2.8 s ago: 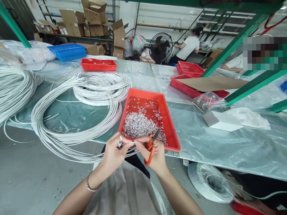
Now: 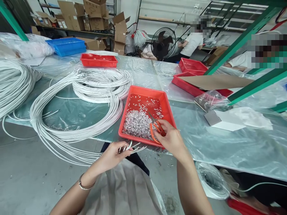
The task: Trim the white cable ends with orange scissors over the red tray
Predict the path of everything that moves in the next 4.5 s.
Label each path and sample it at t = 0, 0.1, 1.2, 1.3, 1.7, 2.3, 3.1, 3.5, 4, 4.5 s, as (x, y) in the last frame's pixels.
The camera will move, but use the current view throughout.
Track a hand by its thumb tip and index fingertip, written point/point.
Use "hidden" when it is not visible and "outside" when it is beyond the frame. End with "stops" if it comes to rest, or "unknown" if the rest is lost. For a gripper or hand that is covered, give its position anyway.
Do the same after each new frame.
orange-handled scissors: (156, 130) (161, 133) (170, 161) (175, 161) (156, 182) (150, 182) (152, 170) (148, 159) (153, 159) (162, 129)
looped bundle of white cables: (66, 137) (66, 137) (69, 139) (70, 139) (71, 141) (69, 143) (63, 144) (61, 142) (62, 139) (65, 137)
left hand: (132, 152)/(133, 151) (130, 160)/(132, 148) (128, 150)/(131, 150) (128, 154)/(130, 155) (133, 162)/(130, 164) (134, 166)/(130, 166) (133, 165)/(133, 171) (131, 161)/(133, 164) (133, 158)/(133, 159) (130, 152)/(134, 155)
right hand: (153, 130)/(154, 123) (153, 138)/(156, 127) (164, 158)/(162, 150) (167, 158)/(162, 151) (153, 192)/(149, 172) (150, 188)/(143, 175) (141, 171)/(140, 170) (138, 160)/(136, 164) (136, 158)/(136, 160) (153, 132)/(154, 129)

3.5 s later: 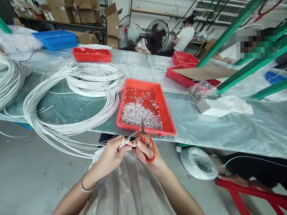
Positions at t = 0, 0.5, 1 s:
orange-handled scissors: (145, 142) (150, 141) (158, 115)
left hand: (130, 145)/(132, 148) (132, 142)/(132, 144) (129, 138)/(132, 141)
right hand: (137, 143)/(135, 147) (134, 141)/(135, 144) (149, 118)/(151, 116)

